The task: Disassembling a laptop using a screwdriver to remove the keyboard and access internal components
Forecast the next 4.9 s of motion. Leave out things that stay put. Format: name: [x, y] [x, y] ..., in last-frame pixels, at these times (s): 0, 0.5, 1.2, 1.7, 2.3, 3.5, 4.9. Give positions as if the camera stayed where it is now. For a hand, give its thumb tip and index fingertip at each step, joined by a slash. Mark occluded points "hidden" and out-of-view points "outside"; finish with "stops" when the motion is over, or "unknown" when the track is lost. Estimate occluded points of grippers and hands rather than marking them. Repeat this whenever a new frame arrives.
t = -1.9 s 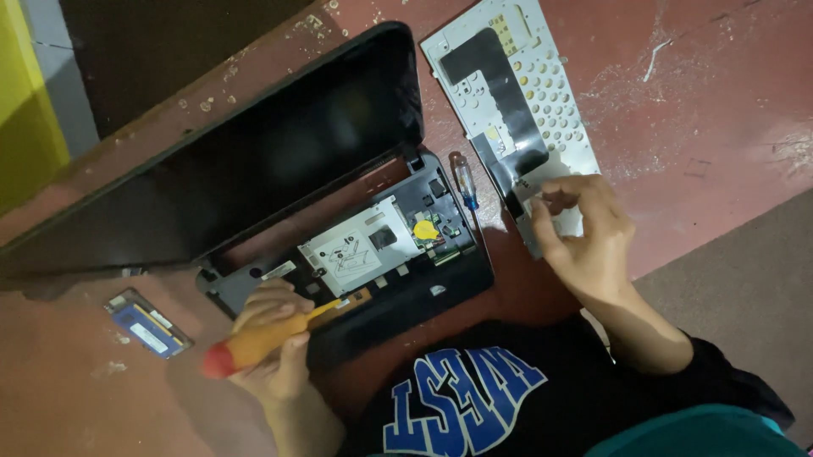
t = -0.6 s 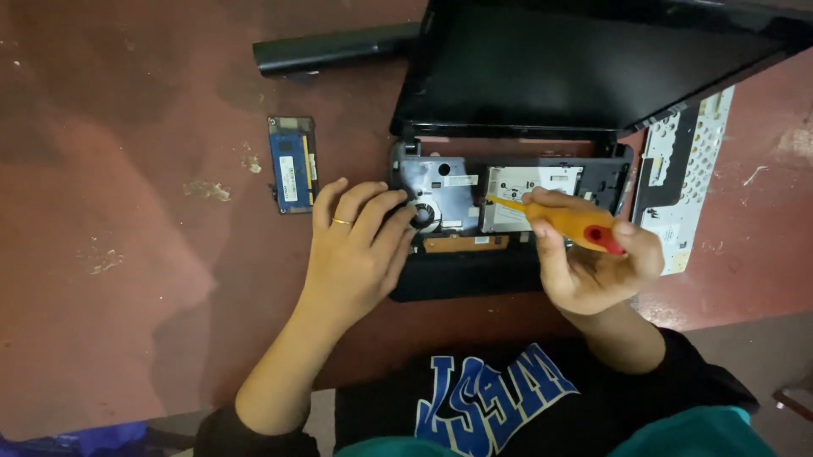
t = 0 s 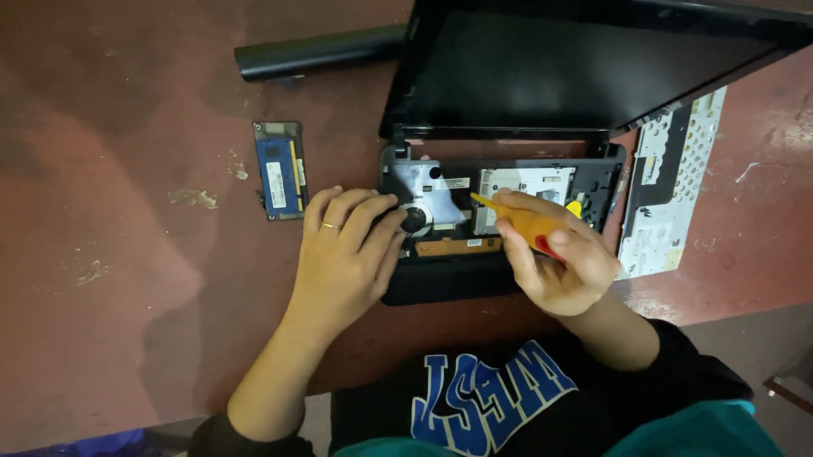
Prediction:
yellow screwdriver with red cap: [530, 228] [543, 228] [547, 250] [544, 242] [543, 240] [528, 227] [538, 239]
left hand: [401, 230]/[404, 215] [407, 230]/[411, 217] [518, 228]/[525, 214] [535, 232]/[513, 215] [529, 224]/[522, 205] [513, 217]/[506, 198] [526, 239]/[522, 214]
right hand: [498, 233]/[546, 235] [530, 265]/[544, 260] [552, 277]/[540, 243] [545, 269]/[543, 235] [561, 257]/[554, 230] [553, 254]/[542, 229] [549, 259]/[548, 231]

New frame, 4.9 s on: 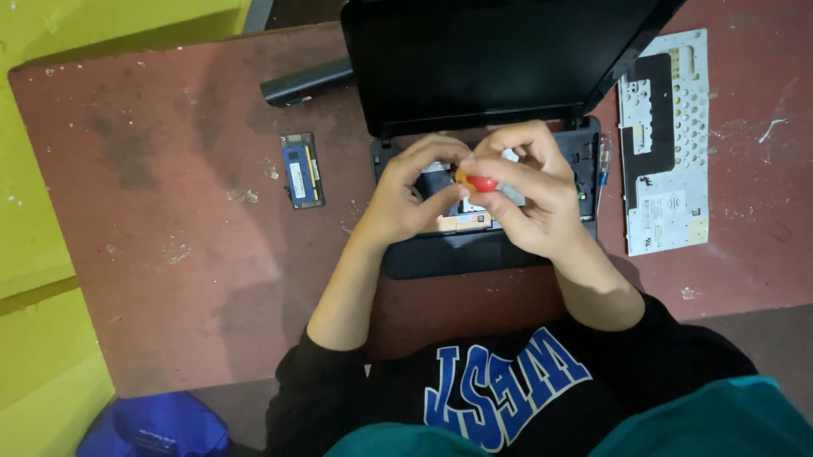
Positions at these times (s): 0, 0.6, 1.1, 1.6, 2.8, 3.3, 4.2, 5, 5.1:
yellow screwdriver with red cap: [474, 182] [481, 173] [470, 178] [477, 166] [434, 152] [392, 138] [338, 174] stops
left hand: [473, 187]/[468, 168] [471, 180]/[478, 167] [474, 183]/[466, 142] [472, 180]/[460, 132] [450, 172]/[445, 149] [420, 169]/[415, 145] [365, 192]/[358, 180] stops
right hand: [475, 191]/[469, 167] [481, 183]/[479, 159] [478, 188]/[467, 172] [483, 178]/[478, 157] [492, 152]/[478, 122] [446, 179]/[441, 168] [686, 199]/[698, 188] [672, 203]/[685, 195] [671, 207]/[676, 205]

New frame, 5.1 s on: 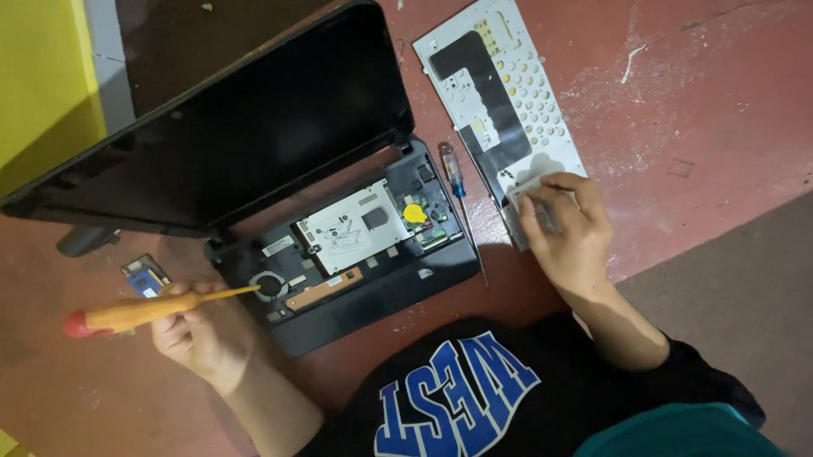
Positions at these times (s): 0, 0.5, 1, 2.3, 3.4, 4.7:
yellow screwdriver with red cap: [144, 312] [141, 310] [149, 318] [193, 325] [145, 335] [160, 357]
left hand: [193, 309]/[182, 295] [193, 310]/[180, 291] [207, 309]/[198, 308] [221, 296]/[199, 285] [224, 296]/[209, 299] [186, 335]/[181, 319]
right hand: [525, 197]/[531, 192] [513, 200]/[518, 186] [513, 206]/[516, 200] [206, 329]/[185, 327] [157, 347]/[154, 349] [136, 395]/[98, 378]

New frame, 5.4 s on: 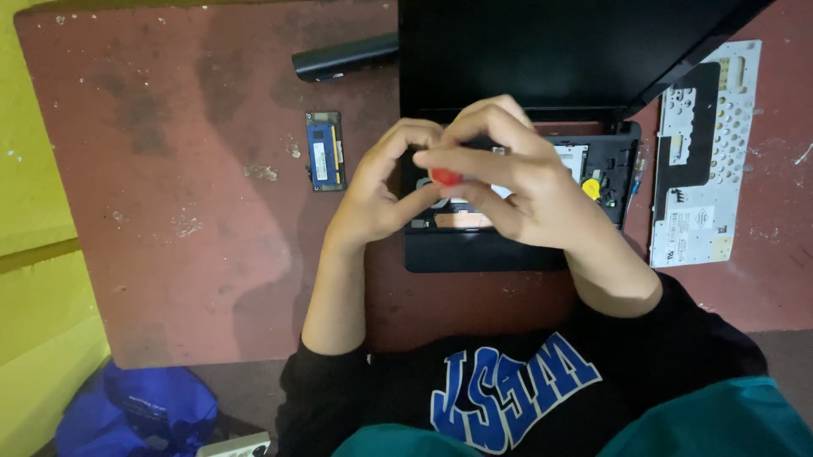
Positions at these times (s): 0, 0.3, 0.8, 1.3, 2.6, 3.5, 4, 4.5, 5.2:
yellow screwdriver with red cap: [443, 176] [441, 178] [446, 181] [449, 179] [446, 160] [456, 177] [448, 187] [438, 188] [386, 179]
left hand: [448, 182]/[440, 157] [450, 177]/[439, 166] [448, 175]/[432, 157] [450, 178]/[437, 161] [452, 175]/[438, 155] [449, 174]/[441, 161] [449, 176]/[437, 163] [443, 171]/[435, 164] [428, 188]/[396, 169]
right hand: [450, 187]/[423, 158] [436, 208]/[415, 162] [441, 197]/[424, 162] [440, 201]/[431, 164] [454, 176]/[435, 167] [444, 188]/[433, 159] [439, 196]/[426, 174] [447, 193]/[427, 177] [471, 166]/[440, 133]

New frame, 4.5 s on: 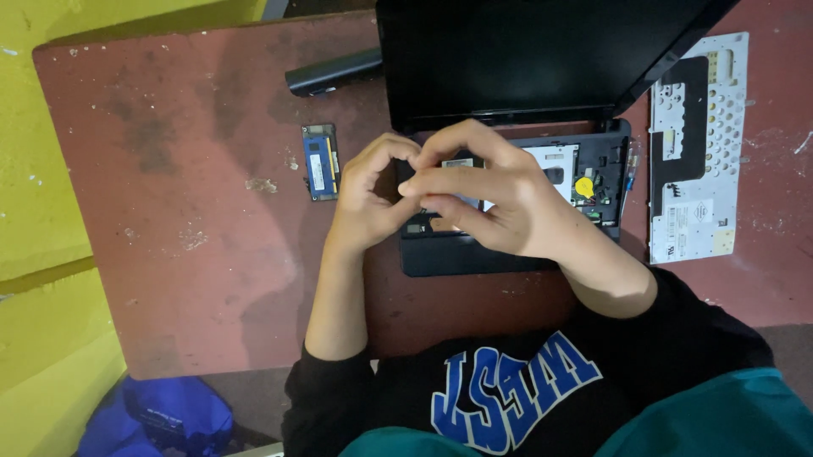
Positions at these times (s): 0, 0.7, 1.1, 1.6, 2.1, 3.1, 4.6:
yellow screwdriver with red cap: [422, 193] [372, 187] [353, 189] [302, 175] [319, 152] [330, 165] [567, 323]
left hand: [429, 177]/[420, 170] [414, 194]/[381, 177] [399, 198]/[370, 179] [347, 190]/[330, 168] [355, 168]/[338, 153] [367, 176]/[349, 164] [550, 325]/[546, 309]
right hand: [428, 198]/[407, 183] [455, 171]/[422, 141] [427, 188]/[417, 173] [445, 201]/[447, 195] [683, 218]/[679, 211] [693, 203]/[728, 190] [543, 355]/[539, 303]

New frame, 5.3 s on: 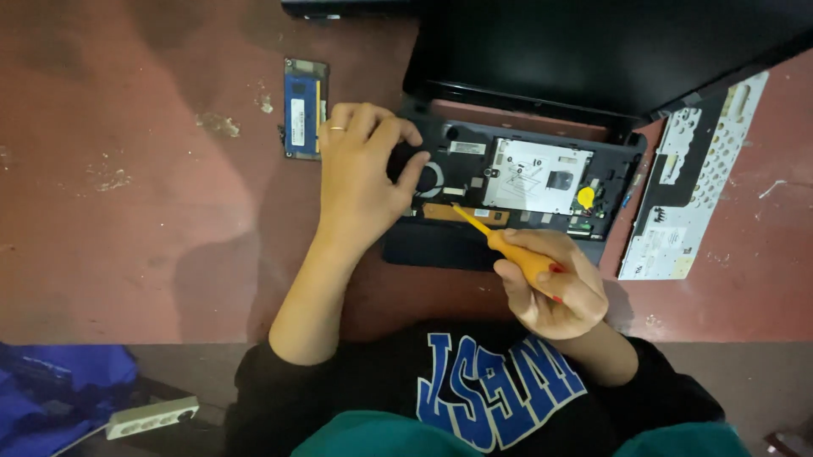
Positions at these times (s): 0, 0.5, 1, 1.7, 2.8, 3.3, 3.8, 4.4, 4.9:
yellow screwdriver with red cap: [518, 255] [494, 246] [490, 245] [482, 242] [480, 235] [477, 238] [483, 230] [485, 225] [480, 231]
left hand: [425, 155]/[414, 146] [423, 153]/[414, 147] [440, 171]/[446, 166] [473, 238]/[483, 227] [484, 237]/[492, 210] [485, 245]/[482, 212] [482, 243]/[474, 210] [477, 236]/[491, 203] [473, 241]/[493, 213]
right hand: [490, 266]/[537, 283] [463, 253]/[499, 277] [470, 276]/[469, 282] [482, 268]/[469, 250] [495, 256]/[475, 257] [480, 267]/[467, 265] [492, 262]/[477, 247] [488, 253]/[473, 244] [495, 244]/[474, 264]

